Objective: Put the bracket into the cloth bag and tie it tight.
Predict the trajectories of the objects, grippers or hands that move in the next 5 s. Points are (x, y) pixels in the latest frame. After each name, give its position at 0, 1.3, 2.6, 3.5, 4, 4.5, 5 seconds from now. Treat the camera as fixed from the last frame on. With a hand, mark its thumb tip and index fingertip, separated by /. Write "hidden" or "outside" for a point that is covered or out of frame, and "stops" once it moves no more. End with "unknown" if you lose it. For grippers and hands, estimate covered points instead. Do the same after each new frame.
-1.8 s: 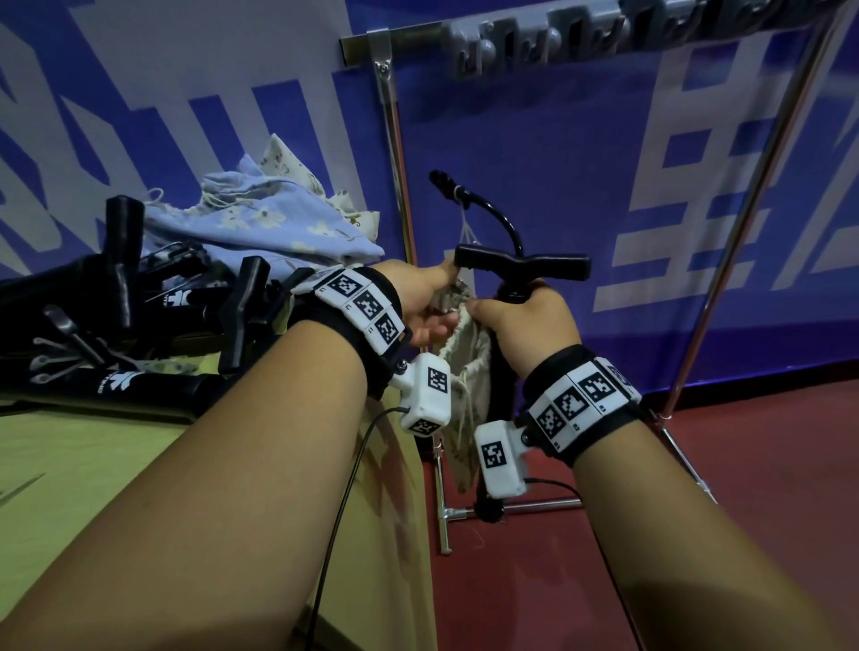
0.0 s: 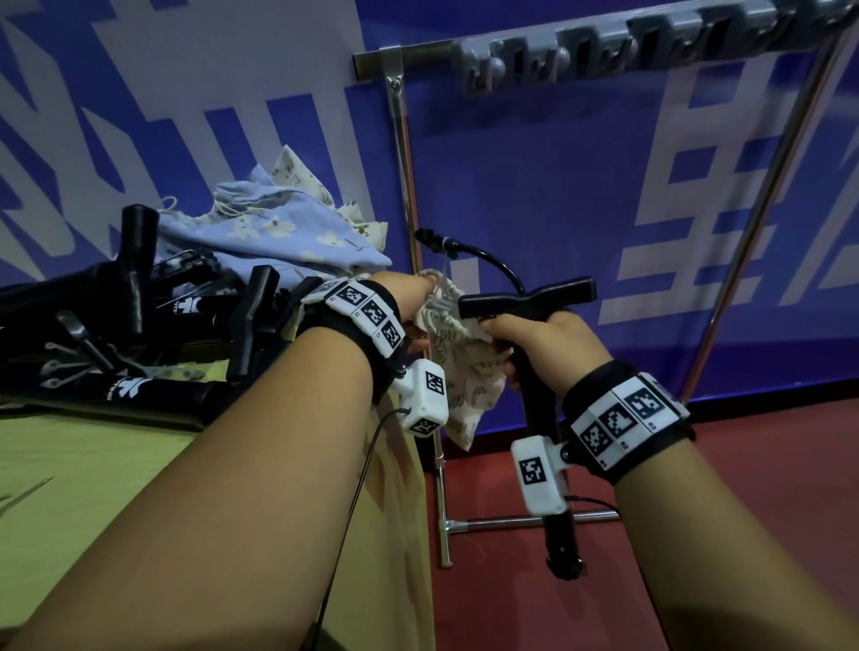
black hand pump (bracket): (537, 400) (540, 416) (500, 454) (508, 367) (520, 312) (474, 299) (483, 350)
leaf-print drawstring cloth bag: (467, 365) (453, 383) (464, 353) (474, 403) (480, 405) (482, 423) (475, 422)
left hand: (440, 274)/(431, 302) (443, 284)/(433, 299) (512, 309)/(498, 304) (479, 358)/(503, 351) (514, 350)/(511, 331) (492, 330)/(467, 315) (451, 339)/(447, 335)
right hand: (485, 324)/(488, 336) (474, 320)/(493, 358) (469, 352)/(476, 346) (500, 353)/(485, 354) (507, 344)/(501, 354) (493, 351)/(503, 395) (523, 338)/(532, 350)

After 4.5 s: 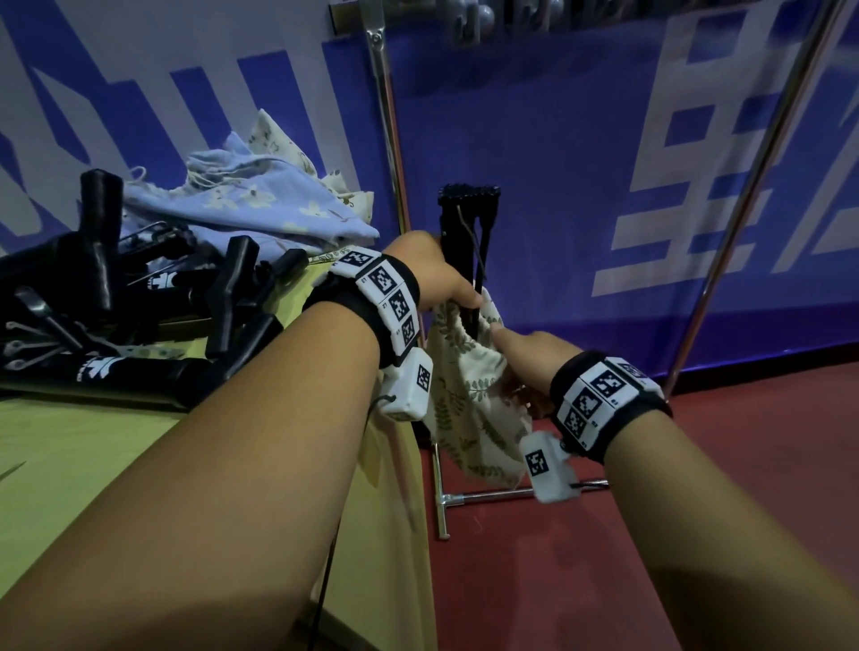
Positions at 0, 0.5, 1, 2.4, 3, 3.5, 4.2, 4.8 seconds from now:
black hand pump (bracket): (466, 268) (476, 322) (471, 327) (493, 298) (482, 316) (475, 321) (479, 326) (462, 337)
leaf-print drawstring cloth bag: (476, 396) (469, 394) (512, 388) (484, 378) (474, 406) (474, 412) (456, 416) (476, 415)
left hand: (485, 300)/(458, 285) (443, 311)/(438, 308) (448, 310)/(413, 320) (459, 224)/(455, 170) (417, 217)/(393, 161) (407, 218)/(381, 165) (378, 212)/(367, 162) (409, 226)/(440, 214)
right hand: (487, 323)/(497, 367) (517, 308)/(526, 319) (529, 297)/(530, 317) (558, 244)/(544, 221) (526, 292)/(502, 291) (514, 327)/(498, 328) (535, 352)/(510, 339) (536, 266)/(516, 241)

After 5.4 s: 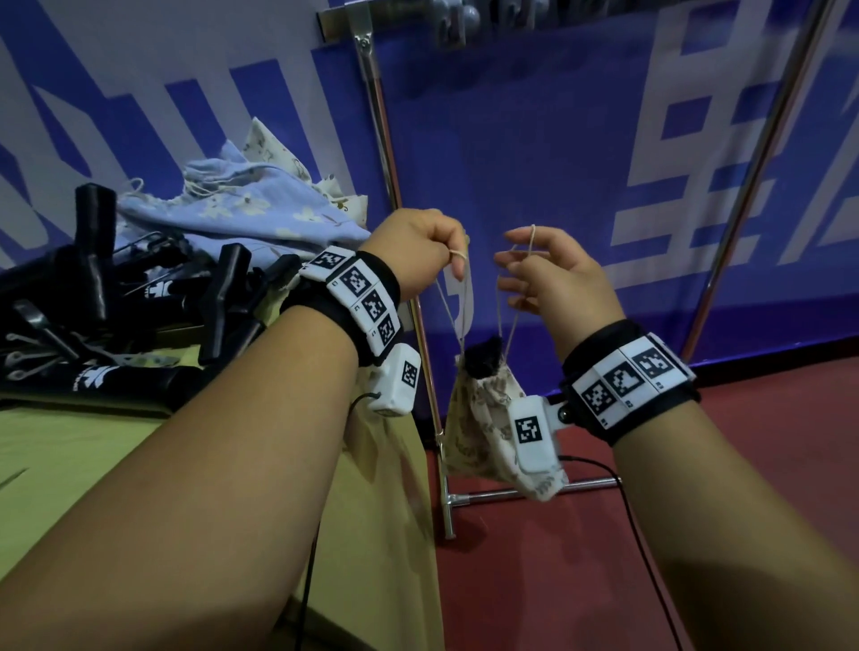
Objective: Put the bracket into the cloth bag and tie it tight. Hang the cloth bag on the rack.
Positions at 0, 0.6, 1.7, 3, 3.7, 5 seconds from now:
black hand pump (bracket): (483, 357) (502, 365) (509, 370) (476, 169) (471, 198) (471, 198)
leaf-print drawstring cloth bag: (489, 423) (493, 431) (502, 447) (486, 248) (447, 250) (447, 250)
left hand: (436, 268)/(465, 272) (484, 248)/(490, 246) (496, 255)/(497, 252) outside/(435, 13) (417, 88)/(435, 80) outside
right hand: (518, 265)/(507, 239) (496, 295)/(478, 253) (526, 255)/(510, 257) outside/(460, 10) (475, 54)/(459, 64) outside

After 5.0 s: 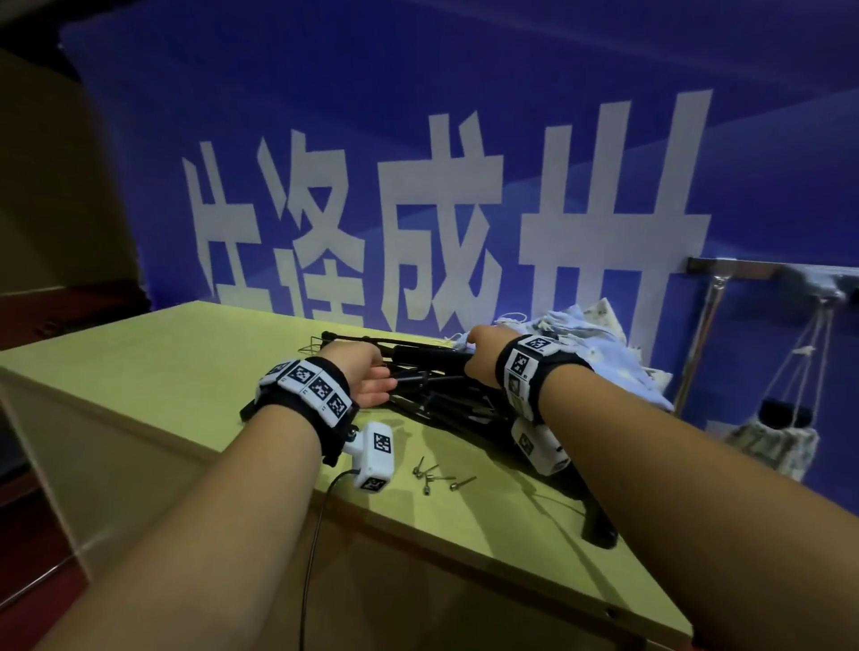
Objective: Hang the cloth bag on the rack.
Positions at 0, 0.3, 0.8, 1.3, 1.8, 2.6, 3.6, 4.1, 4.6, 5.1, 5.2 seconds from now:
black hand pump with hose: (423, 356) (422, 357) (473, 320) (558, 273) (744, 309) outside (815, 552) (823, 572) (846, 604) (842, 594) (839, 592)
left hand: (379, 362)/(383, 364) (382, 369)/(385, 371) (422, 345)/(424, 348) (556, 272)/(557, 271) (750, 329)/(733, 300) (842, 476)/(856, 475) (784, 438)/(795, 382) (851, 457)/(801, 417) outside/(823, 467) (837, 508)/(820, 469) (834, 501)/(816, 464)
right hand: (476, 360)/(475, 360) (480, 370)/(486, 362) (518, 343)/(511, 344) (599, 330)/(587, 321) (769, 304)/(760, 308) (858, 422)/outside (759, 549)/(774, 560) (770, 546)/(815, 551) (794, 528)/(799, 518) (806, 510)/(799, 505) (802, 509)/(792, 502)

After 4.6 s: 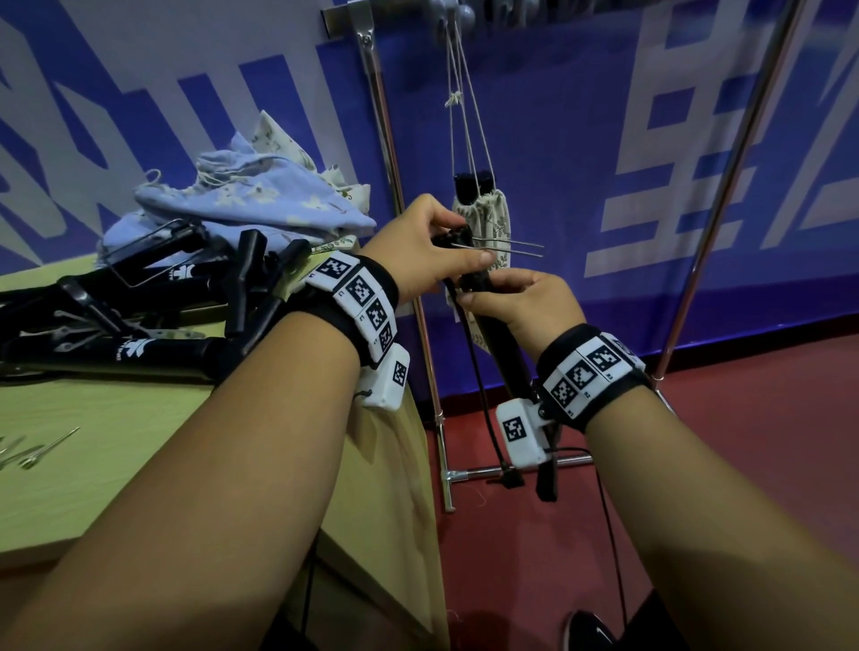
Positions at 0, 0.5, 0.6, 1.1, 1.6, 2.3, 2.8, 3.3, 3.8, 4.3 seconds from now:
black hand pump with hose: (502, 349) (502, 341) (500, 341) (484, 258) (498, 212) (516, 177) (502, 185) (574, 207) (539, 256) (509, 289)
left hand: (504, 253)/(466, 225) (483, 262)/(469, 228) (480, 256)/(463, 224) (464, 204)/(435, 201) (463, 295)/(470, 282) (466, 343)/(468, 319) (467, 346)/(463, 319) (483, 319)/(483, 298) (469, 267)/(484, 256) (493, 280)/(496, 265)
right hand: (460, 299)/(468, 286) (460, 277)/(465, 274) (458, 278)/(462, 273) (465, 296)/(466, 296) (490, 254)/(495, 245) (504, 223)/(504, 212) (487, 221)/(488, 213) (530, 250)/(539, 233) (506, 289)/(549, 233) (466, 303)/(482, 304)

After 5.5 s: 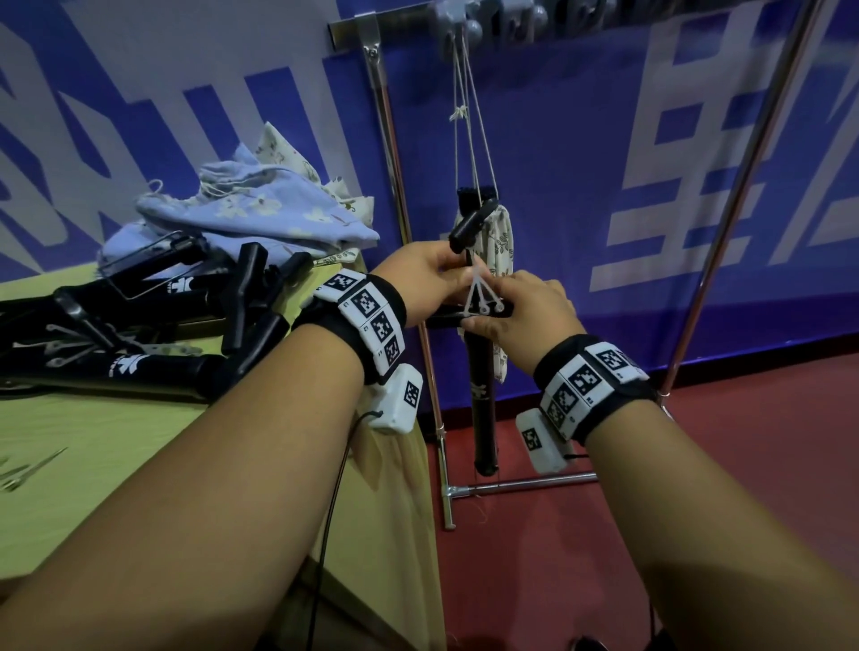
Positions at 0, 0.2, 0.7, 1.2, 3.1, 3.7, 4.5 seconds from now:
black hand pump with hose: (481, 369) (483, 378) (507, 379) (484, 371) (338, 444) (132, 389) (417, 378)
small metal inflation needle: hidden hidden hidden hidden hidden (22, 296) (322, 216)
left hand: (483, 268)/(489, 274) (482, 277)/(488, 281) (478, 283)/(482, 294) (413, 228)/(432, 231) outside (8, 305)/(11, 302) (304, 185)/(318, 201)
right hand: (465, 314)/(476, 288) (497, 281)/(487, 243) (479, 258)/(478, 249) (428, 216)/(432, 224) outside outside/(16, 244) (387, 193)/(384, 224)

